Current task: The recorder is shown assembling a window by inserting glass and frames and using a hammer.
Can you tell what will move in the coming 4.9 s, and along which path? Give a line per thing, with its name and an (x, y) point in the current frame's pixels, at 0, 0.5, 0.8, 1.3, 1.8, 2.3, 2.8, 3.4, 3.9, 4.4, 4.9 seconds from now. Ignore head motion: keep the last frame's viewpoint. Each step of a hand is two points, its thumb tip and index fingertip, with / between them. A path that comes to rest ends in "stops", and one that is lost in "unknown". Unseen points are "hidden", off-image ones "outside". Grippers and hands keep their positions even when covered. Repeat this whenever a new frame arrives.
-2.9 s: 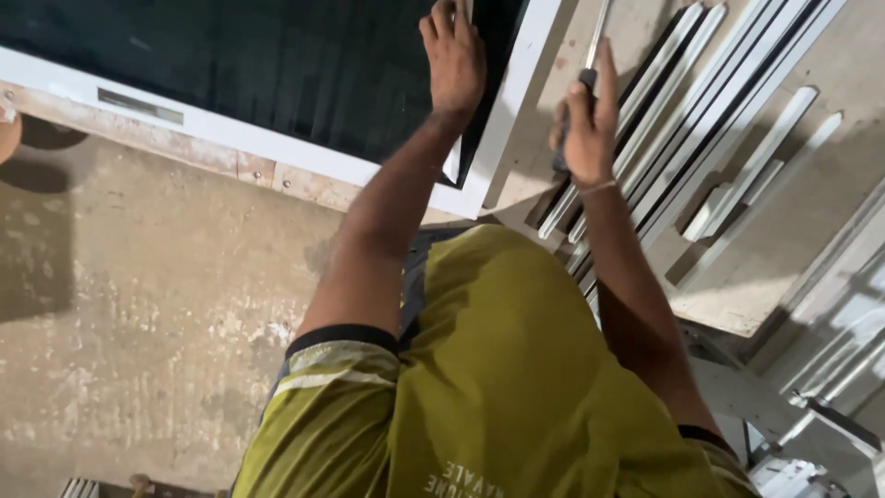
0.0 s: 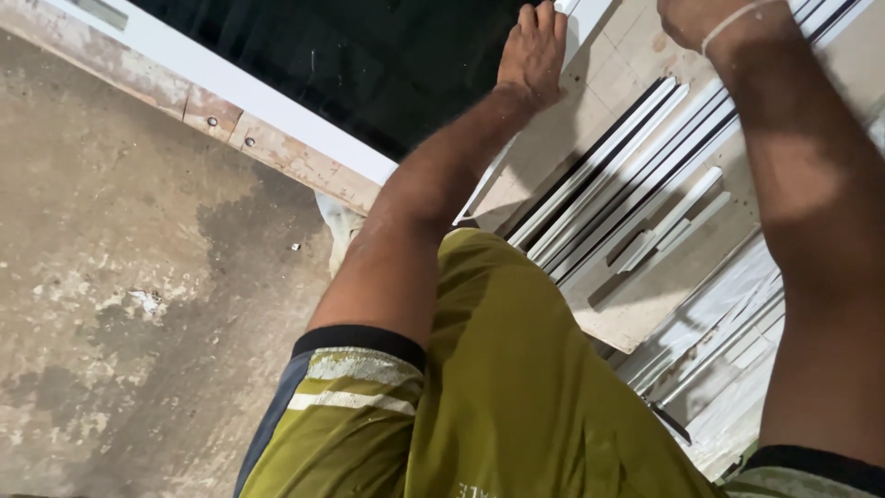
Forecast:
red-faced mallet with black grip: hidden hidden hidden (610, 120) (490, 154) (496, 159) (550, 131) (503, 2) (578, 6) outside outside
white glazing bead strip: (542, 48) (540, 42) (538, 47) (505, 94) (493, 124) (494, 123) (517, 95) (530, 64) (538, 61) (533, 58) (538, 66)
left hand: (560, 86)/(550, 17) (554, 83)/(549, 17) (553, 82)/(550, 15) (470, 209)/(458, 153) (473, 212)/(448, 177) (470, 210)/(456, 171) (483, 202)/(468, 156) (544, 116)/(531, 51) (523, 75)/(523, 62) (507, 49)/(511, 54) (540, 98)/(539, 54)

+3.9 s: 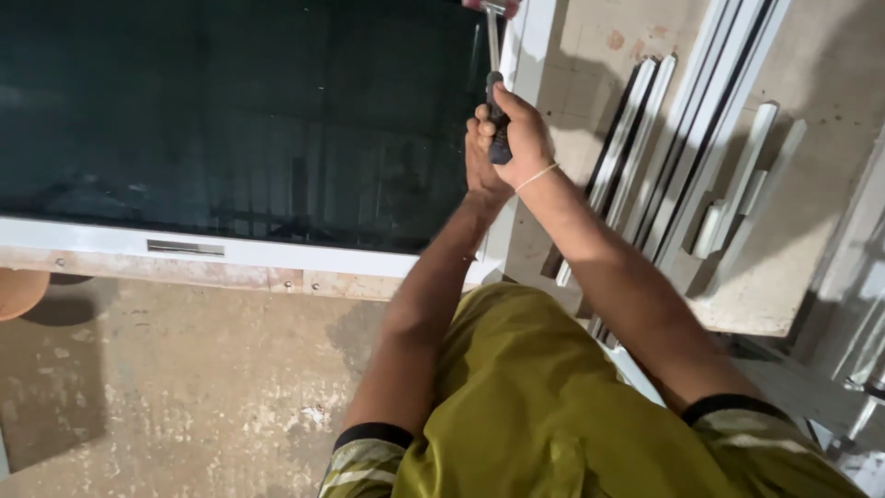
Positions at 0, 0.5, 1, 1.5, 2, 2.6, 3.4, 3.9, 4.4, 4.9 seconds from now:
red-faced mallet with black grip: (495, 76) (464, 60) (471, 63) (490, 104) (488, 116) (446, 107) (491, 98) (497, 262) (561, 216) (565, 221)
white glazing bead strip: (499, 118) (497, 115) (499, 122) (515, 109) (499, 127) (513, 119) (508, 121) (512, 117) (508, 149) (508, 154)
left hand: (494, 133)/(494, 119) (476, 117)/(480, 119) (519, 141)/(500, 110) (457, 113)/(467, 86) (501, 83)/(536, 90) (514, 76)/(537, 70) (517, 84)/(536, 80) (479, 130)/(517, 121) (492, 195)/(518, 154) (481, 197)/(510, 156)
right hand: (478, 89)/(465, 96) (465, 76)/(455, 85) (481, 77)/(469, 81) (490, 125)/(479, 128) (478, 137)/(468, 146) (466, 107)/(454, 102) (462, 116)/(455, 109) (512, 278)/(508, 262) (542, 239)/(559, 234) (520, 226)/(533, 197)

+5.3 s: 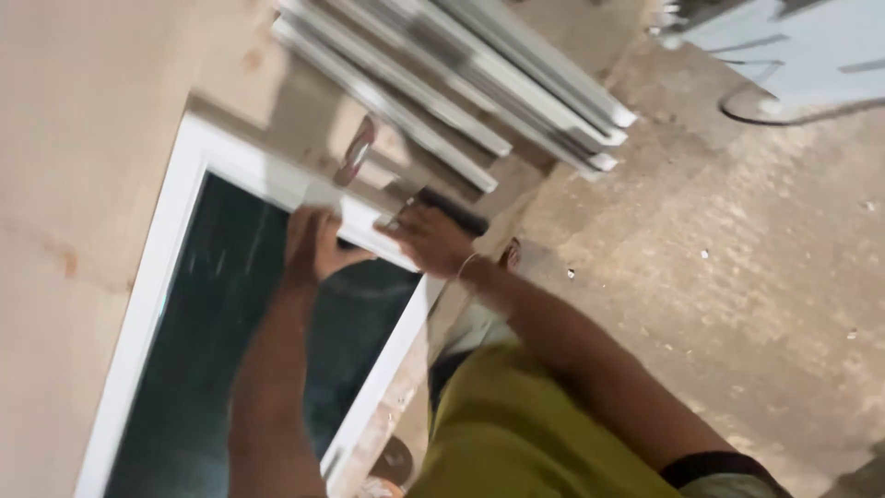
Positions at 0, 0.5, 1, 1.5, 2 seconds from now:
white glazing bead strip: (325, 221) (333, 222) (292, 236) stops
left hand: (372, 255)/(340, 224) (361, 248)/(335, 215) (361, 252)/(332, 236) (286, 222)/(231, 205) (279, 211)/(241, 190)
right hand: (402, 248)/(376, 225) (377, 278)/(386, 248) (357, 284)/(377, 263) (338, 301)/(345, 283) (340, 298)/(340, 273)

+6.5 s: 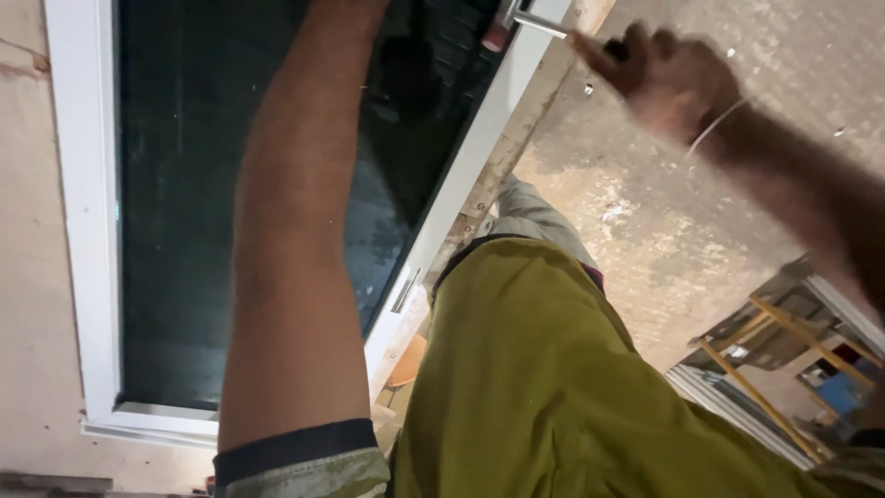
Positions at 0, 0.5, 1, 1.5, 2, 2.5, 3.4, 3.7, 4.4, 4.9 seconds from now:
red-faced mallet with black grip: (574, 36) (561, 90) (682, 23) outside hidden hidden (528, 4) outside outside outside
right hand: (634, 77)/(576, 41) (617, 83)/(567, 70) (703, 78)/(690, 53) outside unknown

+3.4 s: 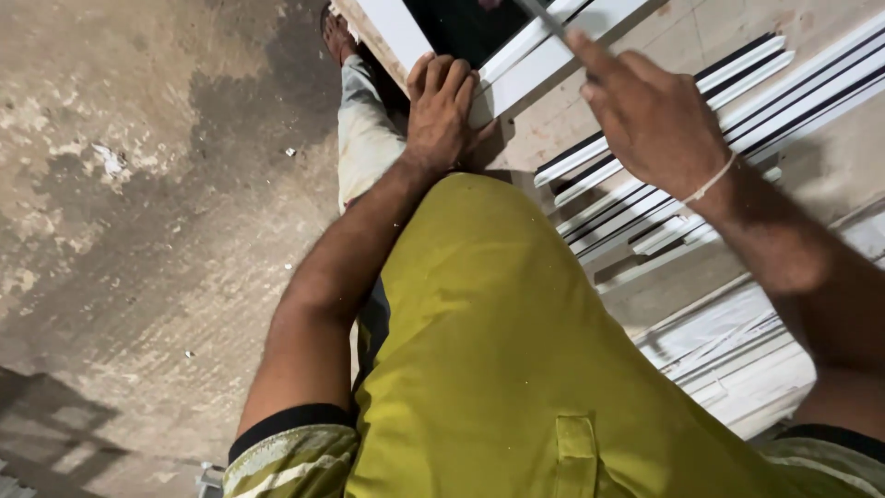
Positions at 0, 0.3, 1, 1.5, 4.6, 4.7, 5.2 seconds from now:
red-faced mallet with black grip: (564, 35) (569, 65) (554, 71) outside hidden outside (583, 81)
white glazing bead strip: (546, 25) (540, 29) (526, 41) (551, 21) (613, 4) outside (578, 43)
left hand: (494, 121)/(473, 71) (489, 123)/(479, 72) (489, 122)/(479, 72) (488, 127)/(485, 76) (661, 16)/outside (656, 12)/outside (488, 147)/(474, 95)
right hand: (586, 98)/(578, 29) (599, 110)/(580, 57) (593, 106)/(568, 65) (677, 52)/outside outside outside (598, 113)/(580, 55)

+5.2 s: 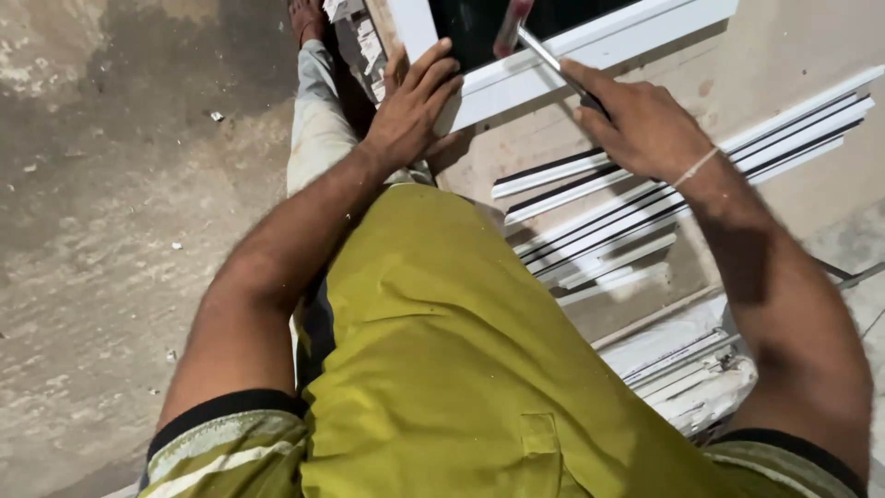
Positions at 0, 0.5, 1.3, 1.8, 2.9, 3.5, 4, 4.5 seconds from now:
red-faced mallet with black grip: (570, 79) (551, 78) (530, 89) (523, 44) (788, 71) (774, 12) outside (754, 55)
white glazing bead strip: (578, 37) (568, 39) (561, 42) (561, 42) (608, 15) (640, 9) (629, 11) (601, 6)
left hand: (456, 133)/(457, 75) (471, 119)/(466, 75) (468, 136)/(448, 57) (466, 132)/(444, 65) (615, 51)/(638, 3) (640, 50)/outside (637, 49)/outside (535, 100)/(540, 52)
right hand: (578, 112)/(572, 55) (572, 103)/(564, 44) (545, 118)/(525, 65) (545, 78)/(531, 24) (768, 91)/(800, 31) (791, 19)/(793, 22) (789, 8)/outside (724, 74)/(745, 36)

